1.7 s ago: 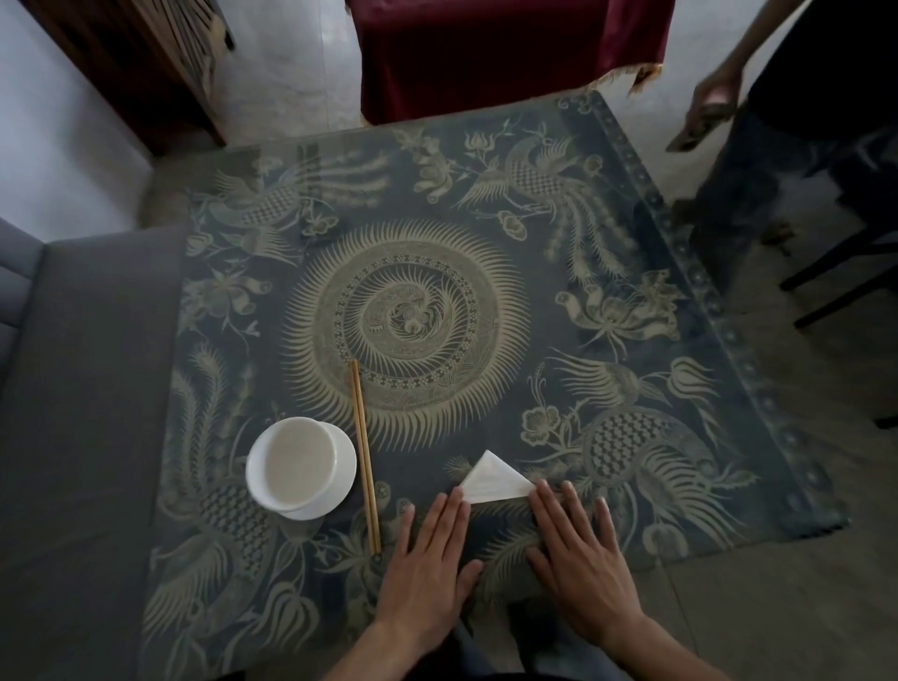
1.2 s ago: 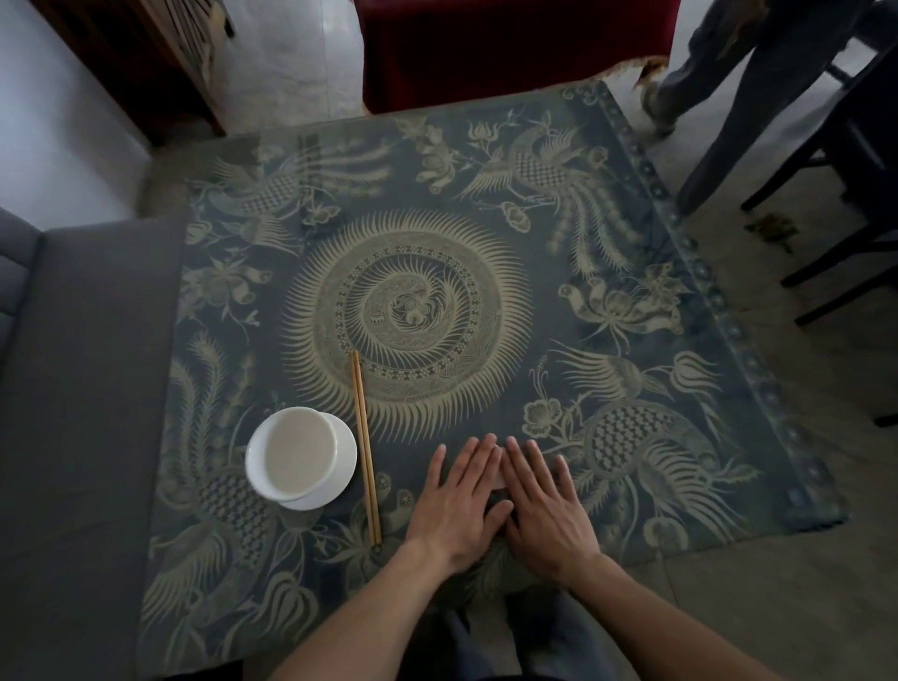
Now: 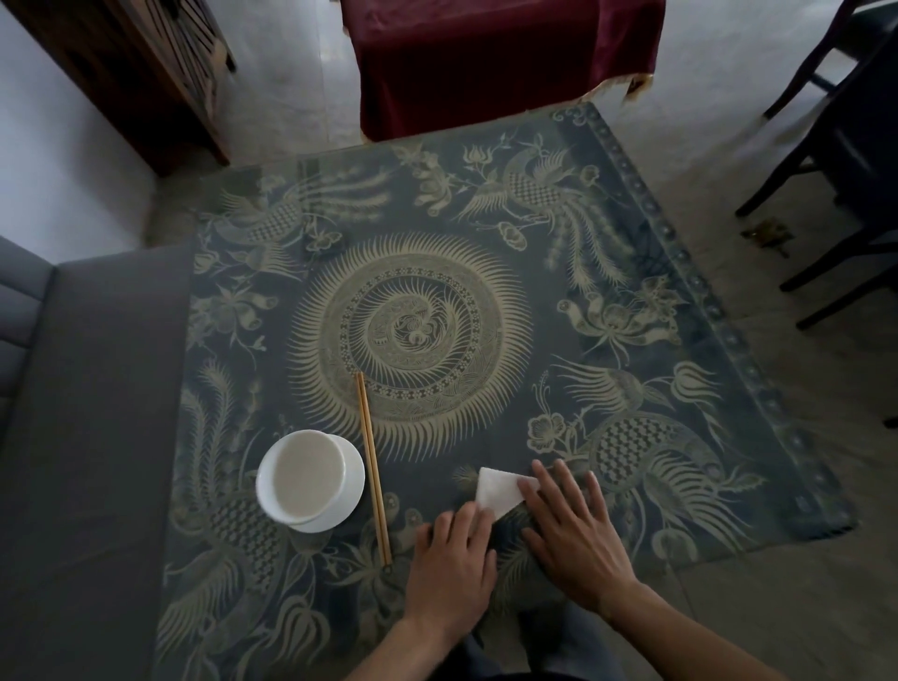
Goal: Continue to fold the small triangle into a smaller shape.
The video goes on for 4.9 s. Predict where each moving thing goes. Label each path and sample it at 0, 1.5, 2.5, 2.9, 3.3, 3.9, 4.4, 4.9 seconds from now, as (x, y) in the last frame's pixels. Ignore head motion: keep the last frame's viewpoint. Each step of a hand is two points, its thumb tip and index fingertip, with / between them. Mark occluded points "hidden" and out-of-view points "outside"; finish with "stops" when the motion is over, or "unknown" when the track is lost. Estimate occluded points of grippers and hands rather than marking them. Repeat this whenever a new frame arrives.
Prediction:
white folded paper napkin: (500, 491) (499, 490) (504, 488) (502, 489) (492, 479) stops
left hand: (494, 560)/(486, 523) (502, 460)/(508, 447) (494, 502)/(501, 487) (487, 515)/(498, 494) (490, 535)/(498, 487) (490, 536)/(481, 481) (496, 538)/(486, 480) (502, 527)/(487, 470)
right hand: (530, 530)/(532, 486) (520, 552)/(505, 504) (539, 555)/(523, 511) (550, 555)/(535, 519) (507, 539)/(509, 485) (498, 533)/(500, 477) (530, 568)/(523, 510) (501, 534)/(505, 476)

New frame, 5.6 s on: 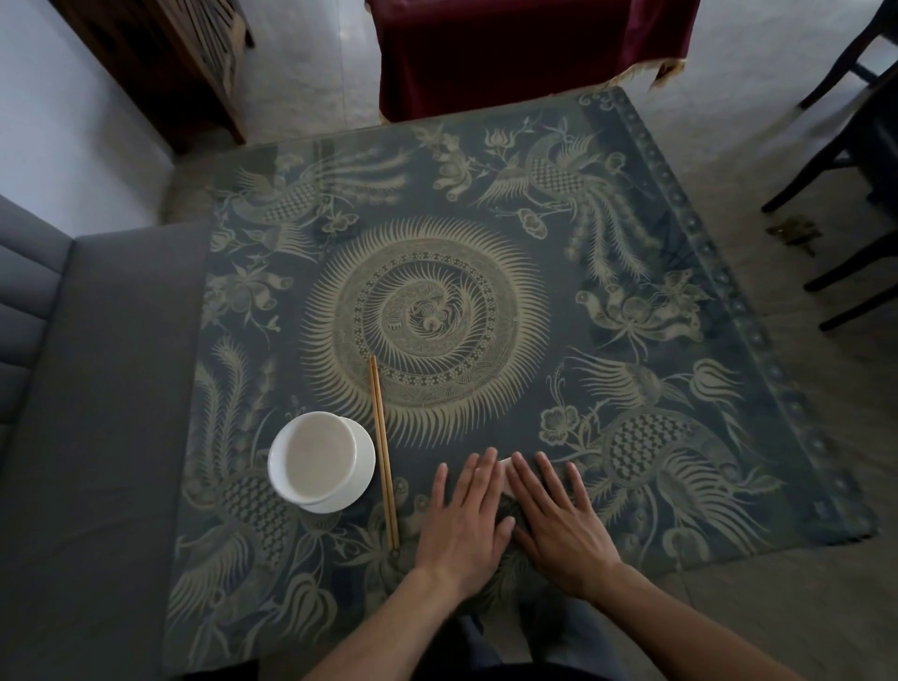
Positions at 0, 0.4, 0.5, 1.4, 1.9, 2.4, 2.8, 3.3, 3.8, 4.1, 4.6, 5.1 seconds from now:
white folded paper napkin: (505, 475) (498, 477) (498, 477) (503, 480) (494, 478) (482, 480) (468, 449) (429, 442) (412, 430) (407, 424) stops
left hand: (512, 515)/(496, 459) (490, 524)/(476, 470) (489, 524)/(474, 470) (487, 474)/(480, 440) (488, 474)/(479, 464) (470, 456)/(472, 448) (458, 449)/(454, 431) (425, 453)/(426, 460) (402, 442)/(403, 451) (423, 463)/(412, 447) (417, 490)/(405, 448) (416, 480)/(408, 445)
right hand: (516, 524)/(518, 471) (514, 527)/(519, 471) (514, 529)/(519, 472) (514, 474)/(528, 442) (499, 472)/(509, 467) (485, 481)/(490, 476) (471, 441)/(477, 451) (431, 438)/(430, 436) (425, 425)/(421, 420) (423, 420)/(419, 417) (423, 417)/(423, 417) (436, 408)/(439, 406)

